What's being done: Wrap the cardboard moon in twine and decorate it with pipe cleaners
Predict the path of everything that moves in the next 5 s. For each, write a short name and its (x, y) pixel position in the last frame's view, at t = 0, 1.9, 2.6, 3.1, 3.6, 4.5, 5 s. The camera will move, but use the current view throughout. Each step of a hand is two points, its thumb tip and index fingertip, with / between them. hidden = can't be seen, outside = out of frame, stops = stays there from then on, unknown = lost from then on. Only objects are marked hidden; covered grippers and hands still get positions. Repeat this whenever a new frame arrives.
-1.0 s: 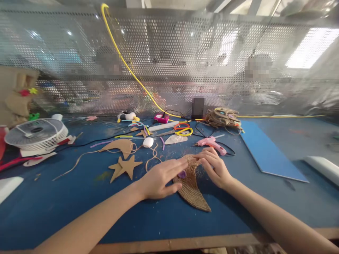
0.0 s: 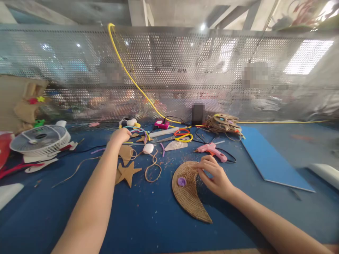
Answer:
purple pipe cleaner: (99, 150) hidden (160, 147) (151, 129) (186, 169) (187, 173) (189, 174)
purple pipe cleaner: (163, 149) (161, 144) (193, 153) (215, 144) (188, 169) (190, 173) (190, 175)
short yellow pipe cleaner: hidden hidden (151, 167) (157, 164) stops
right hand: (200, 170)/(191, 167) (163, 155)/(164, 157) (197, 156)/(194, 155) (218, 147)/(212, 148) (189, 171)/(193, 177) (190, 176)/(191, 177) (191, 177)/(190, 176)

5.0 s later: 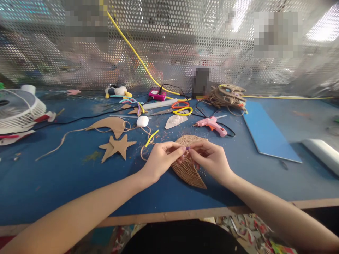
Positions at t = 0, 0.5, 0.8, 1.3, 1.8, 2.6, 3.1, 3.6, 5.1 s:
purple pipe cleaner: (186, 148) (187, 147) (174, 160) (183, 146) (186, 150) (186, 148) (189, 154) (192, 167) (189, 152)
purple pipe cleaner: (189, 149) (189, 147) (190, 152) (197, 140) (200, 143) (198, 150) (192, 155) (196, 168) (198, 144)
left hand: (187, 148)/(187, 153) (188, 148)/(189, 150) (189, 150)/(188, 155) (184, 147)/(184, 150) (185, 152)/(187, 152) (183, 150)/(185, 151) (184, 155)/(187, 155) (191, 162)/(192, 165) (188, 153)/(188, 154)
right hand: (189, 151)/(188, 150) (190, 150)/(188, 148) (193, 153)/(188, 152) (191, 148)/(192, 143) (191, 152)/(188, 152) (190, 153)/(185, 150) (193, 157)/(191, 161) (194, 168)/(192, 171) (193, 151)/(191, 152)

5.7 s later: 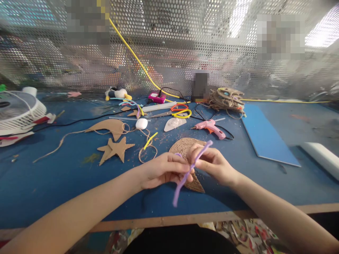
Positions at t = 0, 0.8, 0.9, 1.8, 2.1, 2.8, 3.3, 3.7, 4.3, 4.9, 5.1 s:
purple pipe cleaner: (180, 186) (169, 146) (173, 148) (171, 153) (182, 145) (175, 143) (174, 141) (171, 141) (177, 152) (172, 144) (172, 144)
purple pipe cleaner: (202, 152) (200, 145) (200, 155) (195, 165) (189, 160) (193, 151) (187, 152) (203, 153) (200, 177) (191, 142) (194, 141)
left hand: (190, 169)/(192, 172) (185, 151)/(185, 158) (187, 154)/(184, 160) (179, 154)/(186, 160) (184, 156)/(183, 157) (182, 153)/(179, 159) (181, 148)/(179, 154) (181, 149)/(180, 151) (191, 163)/(183, 165) (185, 152)/(182, 156) (182, 152)/(181, 156)
right hand: (195, 162)/(194, 165) (193, 152)/(193, 155) (198, 154)/(192, 154) (193, 159)/(192, 170) (190, 163)/(191, 170) (193, 159)/(186, 157) (192, 156)/(188, 153) (188, 155)/(186, 155) (198, 164)/(186, 163) (187, 154)/(189, 161) (187, 154)/(186, 158)

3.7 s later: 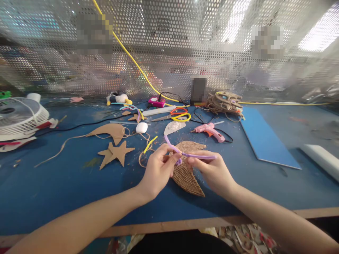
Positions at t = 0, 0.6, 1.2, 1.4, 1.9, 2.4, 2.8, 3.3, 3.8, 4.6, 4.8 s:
purple pipe cleaner: (171, 145) (177, 156) (172, 148) (172, 148) (169, 151) (184, 157) (179, 173) (179, 170) (177, 177) (185, 171) (186, 172)
purple pipe cleaner: (202, 157) (200, 180) (191, 146) (194, 145) (198, 147) (199, 167) (204, 163) (206, 162) (205, 164) (207, 160) (208, 160)
left hand: (181, 152)/(179, 154) (191, 166)/(183, 168) (184, 155)/(182, 160) (182, 155)/(181, 159) (182, 156)/(179, 155) (184, 156)/(183, 157) (188, 160)/(189, 161) (188, 160)/(187, 164) (187, 162)/(186, 164) (188, 161)/(186, 161) (188, 162)/(187, 162)
right hand: (188, 158)/(186, 158) (198, 167)/(186, 166) (187, 157)/(188, 164) (187, 157)/(186, 161) (188, 155)/(188, 161) (190, 159)/(189, 154) (190, 158)/(189, 157) (189, 160)/(190, 159) (189, 164)/(188, 162) (191, 157)/(192, 157) (192, 155)/(192, 156)

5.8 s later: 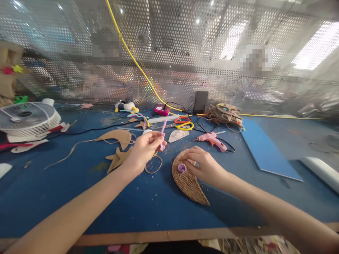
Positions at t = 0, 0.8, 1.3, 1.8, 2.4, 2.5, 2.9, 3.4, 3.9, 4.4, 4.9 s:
purple pipe cleaner: (162, 145) (135, 155) (132, 155) (142, 149) (145, 150) (145, 150) (145, 150) (140, 150) (166, 169) (187, 181) (180, 192)
purple pipe cleaner: (164, 126) (140, 133) (140, 131) (137, 139) (135, 144) (135, 144) (135, 144) (135, 141) (162, 156) (183, 170) (184, 163)
purple pipe cleaner: (145, 123) hidden hidden hidden hidden (142, 122) (140, 118) (135, 134) (161, 137) (192, 151) (198, 158)
scissors with orange and yellow handles: (179, 124) (179, 124) (179, 124) (179, 121) (180, 117) (181, 117) (184, 123) (170, 125) (173, 127) stops
left hand: (168, 137)/(165, 138) (148, 144)/(145, 140) (142, 134)/(143, 134) (140, 139)/(142, 139) unknown
right hand: (185, 160)/(179, 162) (153, 152)/(151, 150) (154, 149)/(154, 150) unknown

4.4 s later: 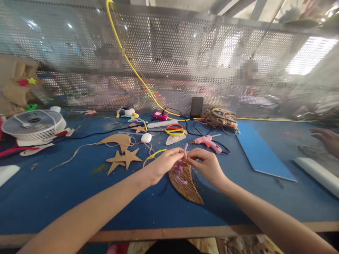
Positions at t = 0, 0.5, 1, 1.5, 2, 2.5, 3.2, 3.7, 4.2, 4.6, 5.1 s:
purple pipe cleaner: (181, 180) (175, 190) (178, 179) (179, 176) (180, 183) (177, 191) (178, 190) (170, 193) (173, 186) (173, 190) (169, 190)
purple pipe cleaner: (177, 169) (179, 162) (172, 156) (174, 154) (181, 160) (185, 163) (183, 161) (181, 165) (180, 161) stops
purple pipe cleaner: (185, 150) (191, 158) (182, 155) (181, 155) (184, 160) (188, 163) (187, 160) (194, 158) (192, 153) (197, 159) (196, 170)
left hand: (185, 153)/(186, 159) (185, 161)/(190, 163) (176, 154)/(178, 156) (177, 152)/(177, 158) (182, 158)/(183, 163) (185, 161)/(185, 167) (184, 161)/(185, 164) (183, 163)/(179, 171) (178, 161)/(179, 163) (182, 163)/(182, 167) (183, 160)/(179, 166)
right hand: (184, 158)/(184, 159) (191, 158)/(188, 160) (190, 158)/(187, 155) (188, 163)/(182, 159) (186, 166)/(183, 165) (188, 165)/(188, 164) (187, 163)/(188, 163) (192, 170)/(183, 168) (187, 164)/(186, 161) (188, 164)/(186, 166) (192, 161)/(187, 163)

